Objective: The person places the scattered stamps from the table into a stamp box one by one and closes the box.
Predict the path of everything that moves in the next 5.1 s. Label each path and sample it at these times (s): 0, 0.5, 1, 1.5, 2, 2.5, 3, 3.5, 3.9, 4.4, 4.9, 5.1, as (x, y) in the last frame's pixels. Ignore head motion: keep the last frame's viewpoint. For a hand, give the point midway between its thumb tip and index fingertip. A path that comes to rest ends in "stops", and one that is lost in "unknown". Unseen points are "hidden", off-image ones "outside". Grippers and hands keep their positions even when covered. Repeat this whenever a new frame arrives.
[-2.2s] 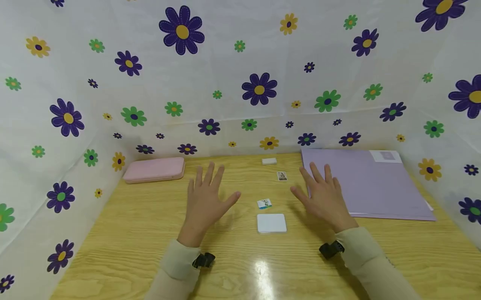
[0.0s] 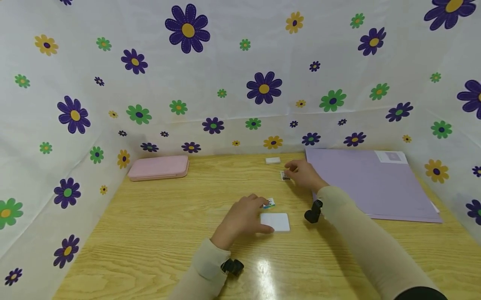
stamp with brown picture: (285, 175) (284, 176) (284, 176) (285, 177) (285, 177) (284, 178) (280, 181) (276, 190) (273, 196) (271, 207) (268, 217) (268, 218)
left hand: (272, 215) (270, 222) (267, 221) stops
right hand: (284, 169) (285, 172) (284, 173) (287, 173) (285, 171) (285, 173) (281, 176) (278, 184) (275, 189) (273, 199) (270, 209) (270, 211)

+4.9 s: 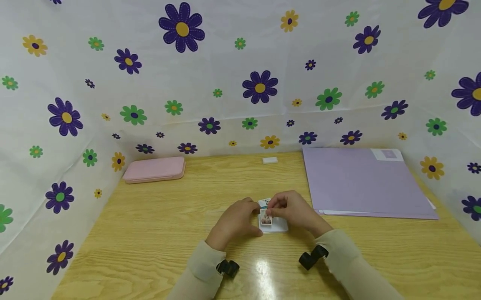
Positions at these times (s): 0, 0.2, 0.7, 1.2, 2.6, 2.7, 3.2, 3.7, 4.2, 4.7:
right hand: (268, 209) (268, 211) (266, 215) (266, 215) (266, 206) (266, 204) (268, 193) (267, 195) (268, 198) (269, 199)

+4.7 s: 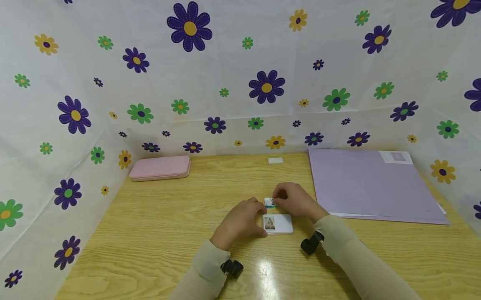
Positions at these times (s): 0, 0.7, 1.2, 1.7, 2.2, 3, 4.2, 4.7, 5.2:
white stamp with teal stripe: (270, 203) (274, 198) (279, 203) (283, 213) (284, 221) (283, 222) stops
left hand: (267, 221) (267, 222) (267, 221) (267, 221) (267, 221) (267, 221) (267, 222) (266, 218) (256, 212)
right hand: (274, 199) (277, 196) (281, 199) (286, 208) (286, 215) (284, 217) (284, 213) (279, 208) (269, 204)

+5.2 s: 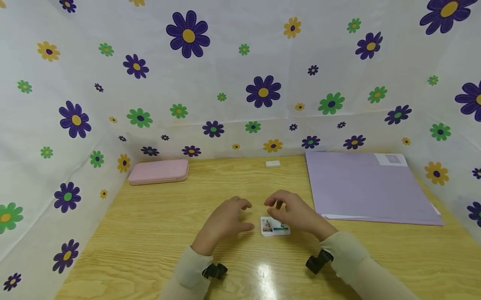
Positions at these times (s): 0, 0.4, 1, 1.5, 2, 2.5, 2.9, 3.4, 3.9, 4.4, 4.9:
clear plastic box lid: hidden (228, 222) (228, 222) (228, 222) (224, 222) (224, 221) (228, 219) (236, 220) (245, 223) (256, 222) (268, 222)
left hand: (254, 215) (242, 215) (226, 216) (219, 217) (217, 220) (217, 220) (220, 218) (226, 219) (234, 221) (245, 219) (256, 219)
right hand: (266, 206) (254, 207) (242, 209) (233, 215) (231, 220) (232, 217) (236, 216) (244, 216) (253, 218) (264, 217) (275, 218)

